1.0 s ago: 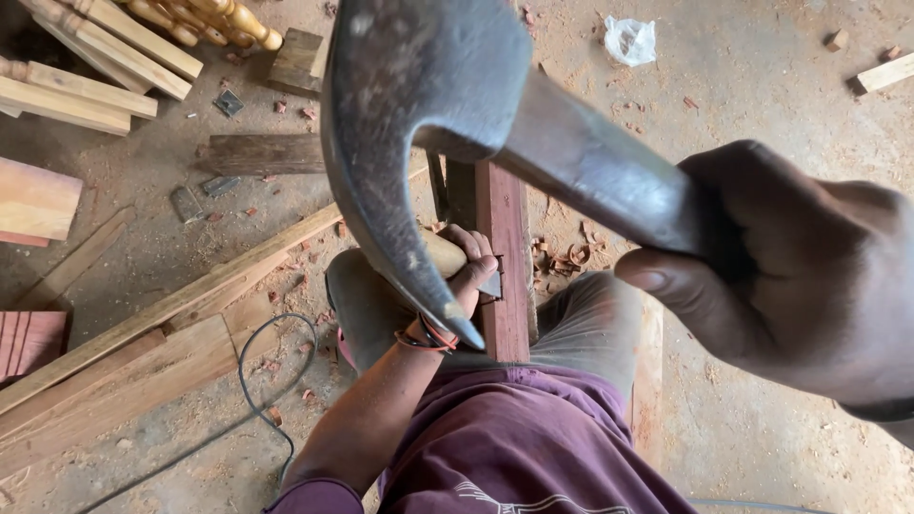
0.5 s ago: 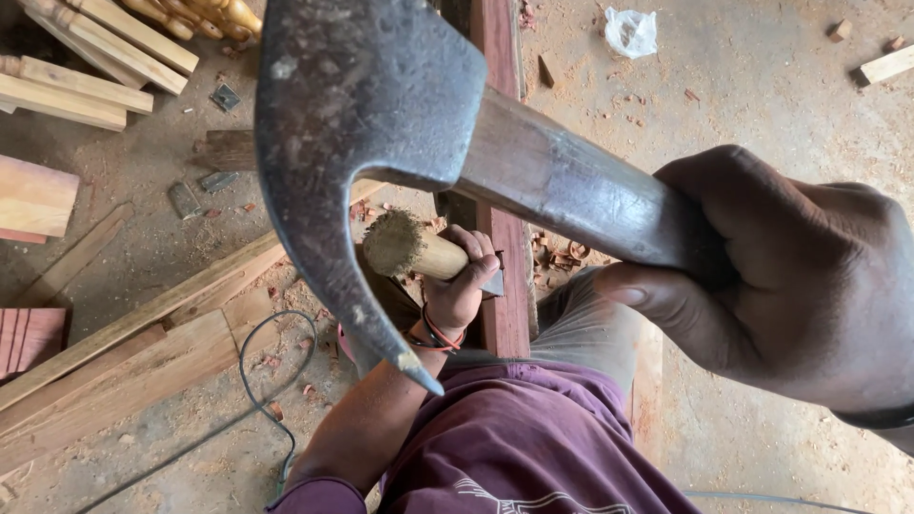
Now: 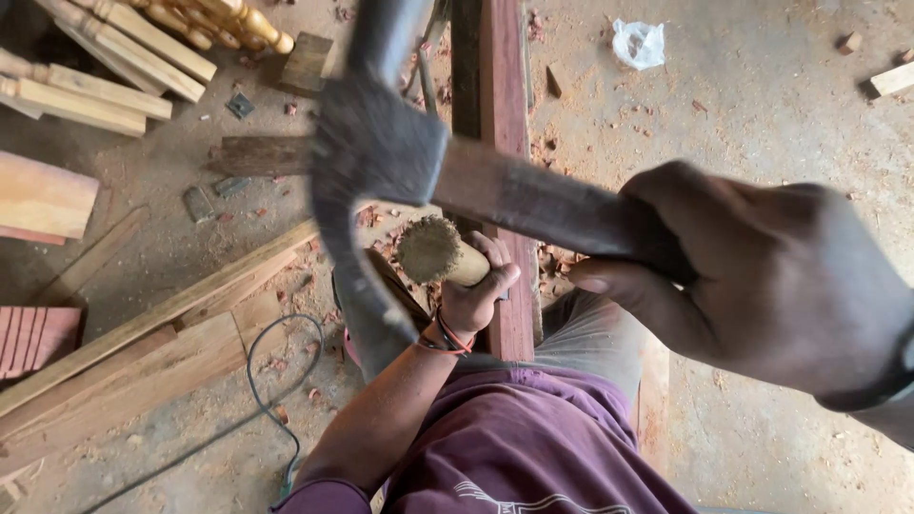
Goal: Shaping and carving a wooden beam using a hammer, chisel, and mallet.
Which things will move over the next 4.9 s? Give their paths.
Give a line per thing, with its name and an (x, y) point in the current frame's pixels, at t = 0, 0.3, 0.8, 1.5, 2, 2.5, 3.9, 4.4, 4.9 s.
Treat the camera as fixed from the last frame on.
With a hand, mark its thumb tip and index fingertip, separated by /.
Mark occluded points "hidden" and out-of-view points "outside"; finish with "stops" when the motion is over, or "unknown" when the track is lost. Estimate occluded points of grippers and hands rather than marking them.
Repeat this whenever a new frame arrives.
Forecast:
claw hammer with dark handle: (478, 183) (492, 251) (501, 254) (511, 243) (694, 92) (654, 92) (506, 237) (504, 260) (504, 261)
wooden-handled chisel: (460, 263) (475, 274) (480, 271) (484, 261) (477, 247) (479, 250) (481, 264) (484, 279) (482, 276)
left hand: (512, 267)/(496, 264) (516, 266)/(510, 257) (517, 266)/(511, 254) (515, 266)/(512, 248) (519, 255)/(511, 258) (521, 262)/(513, 259) (512, 264)/(503, 256) (518, 270)/(511, 263) (514, 273)/(505, 256)
right hand: (584, 294)/(636, 235) (581, 310)/(617, 272) (578, 305)/(615, 271) (567, 308)/(600, 269) (651, 214)/(673, 209) (642, 203)/(665, 183) (594, 271)/(606, 259) (605, 283)/(610, 263) (599, 282)/(610, 269)

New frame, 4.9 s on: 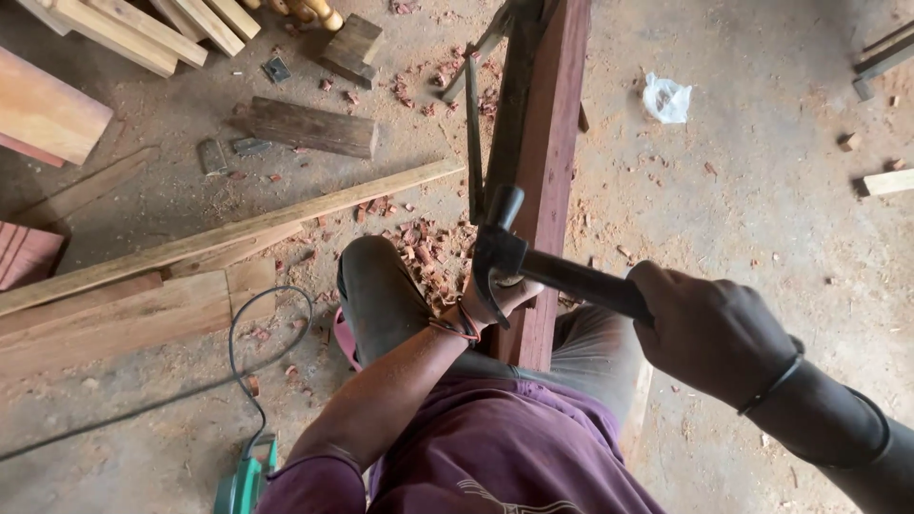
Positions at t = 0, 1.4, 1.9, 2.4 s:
claw hammer with dark handle: (544, 268) (600, 203) (603, 139) (647, 105)
wooden-handled chisel: (508, 280) (473, 261) (488, 272) (498, 263)
right hand: (634, 307)/(648, 297) (676, 268)/(698, 256) (658, 235)/(688, 230) (693, 216)/(720, 211)

